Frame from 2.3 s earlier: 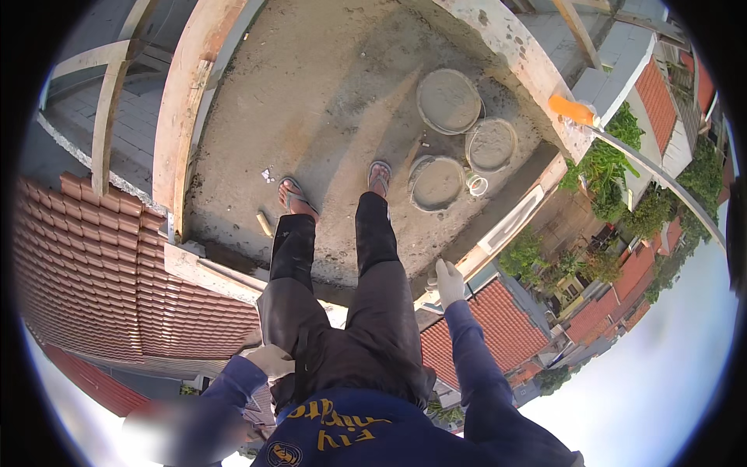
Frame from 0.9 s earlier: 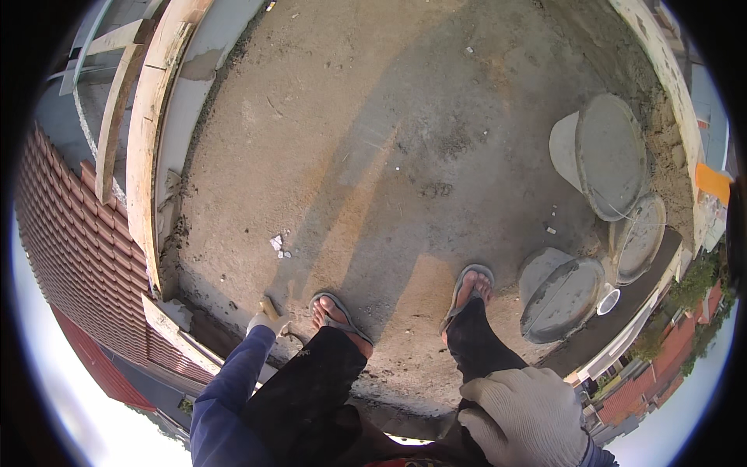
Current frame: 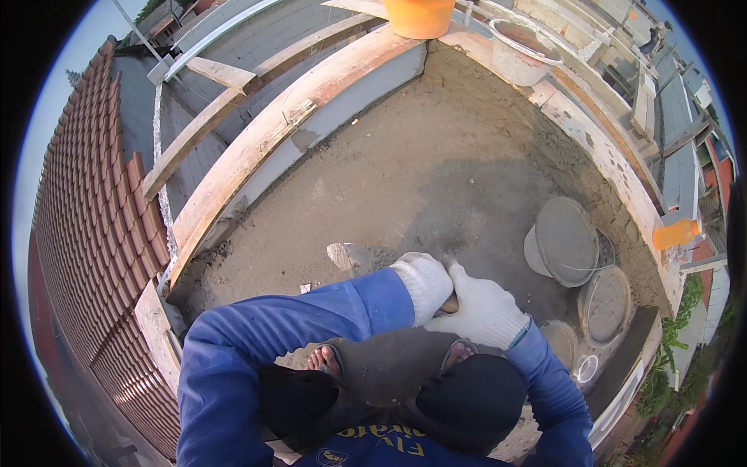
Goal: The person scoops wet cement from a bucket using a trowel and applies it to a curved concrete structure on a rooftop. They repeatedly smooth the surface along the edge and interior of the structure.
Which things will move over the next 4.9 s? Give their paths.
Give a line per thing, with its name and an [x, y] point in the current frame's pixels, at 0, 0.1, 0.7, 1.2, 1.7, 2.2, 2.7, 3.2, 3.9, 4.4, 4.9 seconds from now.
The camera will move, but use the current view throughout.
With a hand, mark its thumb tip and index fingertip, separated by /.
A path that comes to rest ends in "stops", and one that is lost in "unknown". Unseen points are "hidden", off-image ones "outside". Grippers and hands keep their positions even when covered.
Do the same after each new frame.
wooden-handled trowel: [373, 262] [391, 266] [642, 327] [609, 310] [605, 322] [611, 332] [611, 332] [611, 332] [611, 332] [642, 347] [544, 300]
grey cement bucket with wire handle: [606, 307] [606, 307] [606, 307] [606, 307] [606, 307] [606, 307] [606, 307] [606, 307] [596, 306] [635, 316] [510, 257]
left hand: [421, 315]/[426, 302] [437, 316]/[445, 300] [493, 320]/[484, 303] [487, 322]/[476, 318] [469, 280]/[461, 273] [471, 252]/[467, 244] [472, 264]/[463, 255] [494, 279]/[486, 280] [588, 286]/[584, 288] [624, 287]/[620, 296] [409, 239]/[420, 272]
right hand: [431, 326]/[450, 271] [446, 325]/[465, 284] [638, 365]/[644, 366] [613, 325]/[616, 323] [612, 341]/[614, 342] [588, 382]/[589, 380] [568, 385]/[573, 383] [621, 358]/[619, 355] [610, 325]/[608, 331] [660, 330]/[660, 323] [575, 244]/[569, 233]

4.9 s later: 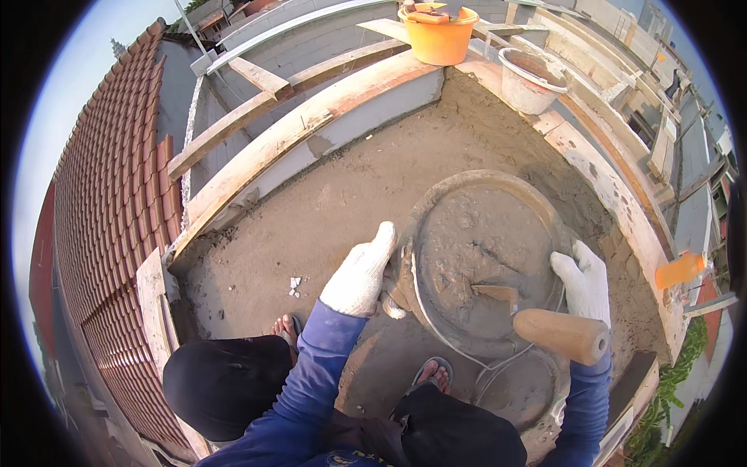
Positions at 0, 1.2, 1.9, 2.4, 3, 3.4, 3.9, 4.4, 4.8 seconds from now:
wooden-handled trowel: [519, 313] [403, 227] [403, 227] [403, 227] [403, 227] [403, 227] [403, 227] [403, 227] [406, 253]
grey cement bucket with wire handle: [488, 264] [429, 251] [383, 255] [396, 261] [389, 260] [384, 259] [386, 257] [386, 257] [383, 266]
clear plastic cup: [568, 406] [568, 406] [598, 389] [510, 296] [424, 280] [454, 264] [498, 276] [467, 274] [467, 274]
left hand: [387, 228]/[398, 266] [414, 190]/[401, 211] [353, 203]/[346, 207] [337, 239]/[345, 246] [342, 280]/[354, 279] [338, 282]/[347, 281] [333, 270]/[343, 270] [346, 244]/[352, 242] [344, 277]/[350, 274]
right hand: [559, 260]/[557, 251] [615, 409]/[618, 404] [591, 410]/[593, 406] [536, 318]/[539, 310] [422, 276]/[438, 269] [463, 270]/[481, 265] [498, 298]/[511, 291] [375, 209]/[363, 185] [416, 232]/[419, 223]

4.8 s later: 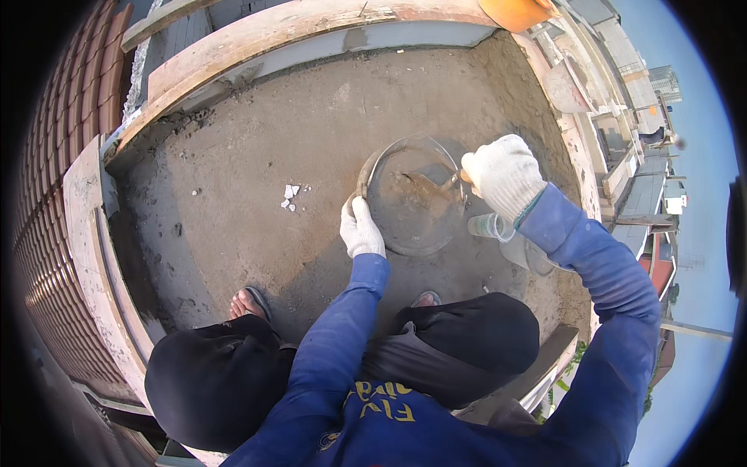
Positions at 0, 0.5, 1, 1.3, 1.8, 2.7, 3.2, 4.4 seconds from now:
wooden-handled trowel: [441, 189] [492, 184] [432, 222] [419, 241] [424, 222] [440, 211] [427, 218] [442, 201]
grey cement bucket with wire handle: [413, 196] [414, 195] [414, 198] [410, 199] [411, 195] [413, 199] [413, 199] [404, 213]
left hand: [354, 198]/[355, 194] [367, 170]/[366, 172] [369, 183]/[369, 184] [353, 190]/[357, 194] [340, 126]/[340, 134] [371, 193]/[365, 202] [374, 196]/[369, 206] [366, 251]/[350, 259]
right hand: [476, 178]/[480, 170] [528, 205]/[545, 202] [430, 239]/[440, 260] [425, 235]/[424, 260] [470, 240]/[461, 262] [455, 241]/[461, 238] [440, 238]/[453, 250] [467, 251]/[476, 248]

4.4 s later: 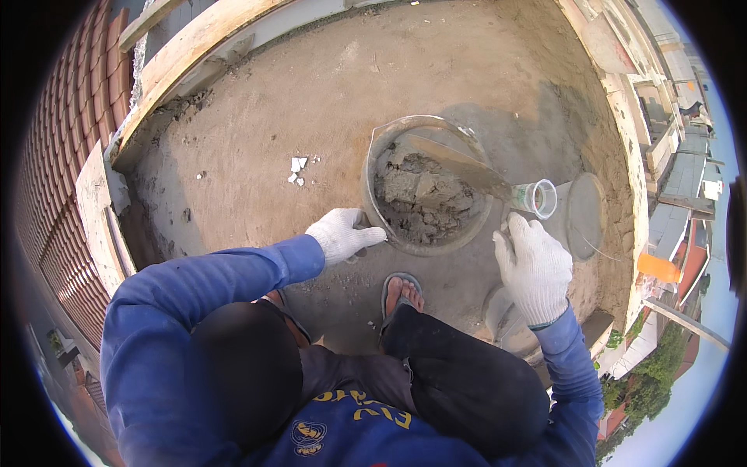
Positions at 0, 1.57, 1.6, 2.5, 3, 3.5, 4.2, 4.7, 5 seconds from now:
wooden-handled trowel: [473, 172] [450, 162] [453, 165] [462, 209] [425, 211] [437, 219] [465, 201] [402, 190] [238, 183]
grey cement bucket with wire handle: [427, 186] [432, 183] [432, 181] [433, 186] [431, 186] [452, 194] [434, 185] [415, 191] [415, 191]
left hand: [383, 229]/[368, 236] [378, 202]/[375, 210] [380, 202]/[377, 210] [379, 204]/[373, 202] [376, 206]/[370, 201] [396, 205]/[398, 188] [365, 208]/[368, 187] [186, 272]/[188, 263] [108, 228]/[104, 220]
right hand: [498, 235]/[511, 232] [482, 189]/[483, 183] [485, 198]/[487, 192] [482, 244]/[497, 245] [431, 245]/[441, 254] [446, 257]/[453, 241] [460, 258]/[465, 238] [422, 244]/[421, 238] [268, 219]/[272, 213]

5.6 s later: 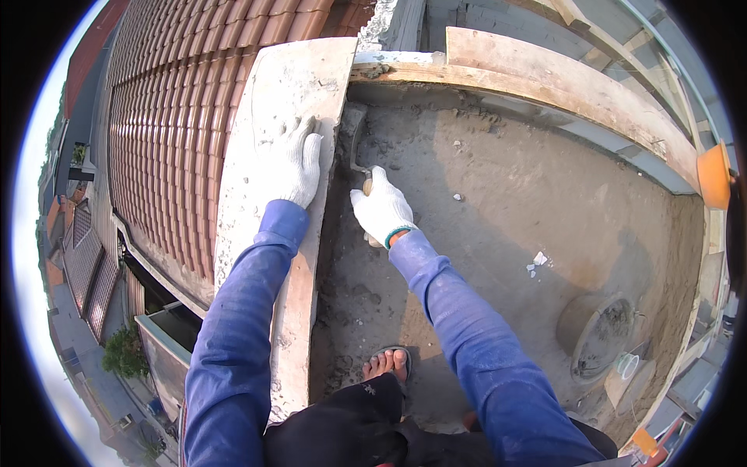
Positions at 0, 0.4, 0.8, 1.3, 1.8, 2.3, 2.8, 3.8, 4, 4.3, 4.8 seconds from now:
wooden-handled trowel: [355, 149] [343, 163] [357, 199] [365, 202] [347, 137] [342, 171] [337, 134] [361, 206] [334, 216] [343, 226] [338, 190]
right hand: [359, 194]/[376, 174] [355, 212]/[366, 189] [364, 239]/[371, 229] [373, 255]/[383, 236] [346, 171]/[357, 169] [368, 212]/[377, 196] [344, 168]/[355, 160] [374, 249]/[379, 230] [349, 259]/[355, 235] [354, 284]/[361, 255] [349, 243]/[360, 215]

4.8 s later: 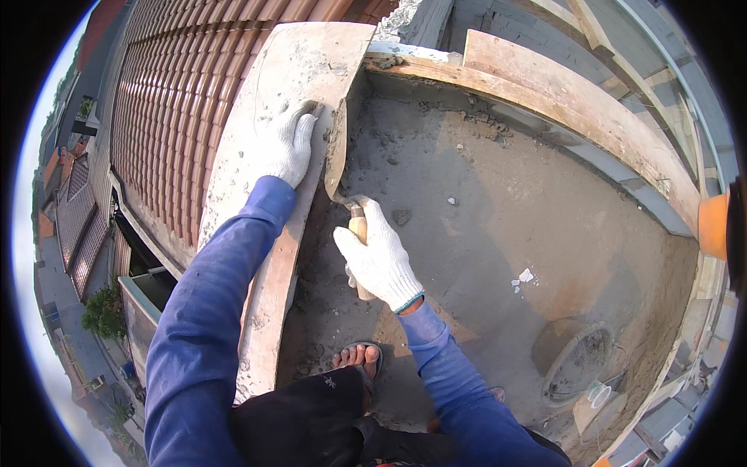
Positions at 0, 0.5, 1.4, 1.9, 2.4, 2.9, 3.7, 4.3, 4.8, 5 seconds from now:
wooden-handled trowel: [336, 175] [347, 129] [613, 395] [602, 352] [619, 364] [580, 378] [571, 382] [580, 402] [549, 390] [555, 392]
grey cement bucket with wire handle: [573, 360] [573, 360] [573, 360] [573, 360] [566, 350] [567, 356] [566, 360] [567, 372] stops
left hand: [308, 117]/[308, 103] [310, 118]/[312, 105] [316, 96]/[314, 81] [591, 331]/[578, 286] [575, 301]/[560, 299] [578, 312]/[566, 308] [563, 327]/[557, 318] [569, 346]/[564, 338] [564, 355]/[572, 335] [566, 355]/[574, 337]
right hand: [340, 230]/[355, 204] [346, 176]/[359, 161] [590, 425]/[594, 429] [602, 374]/[603, 372] [618, 396]/[622, 390] [569, 418]/[577, 415] [559, 421]/[564, 420] [566, 428]/[569, 432] [540, 415]/[537, 416] [539, 420]/[532, 422]

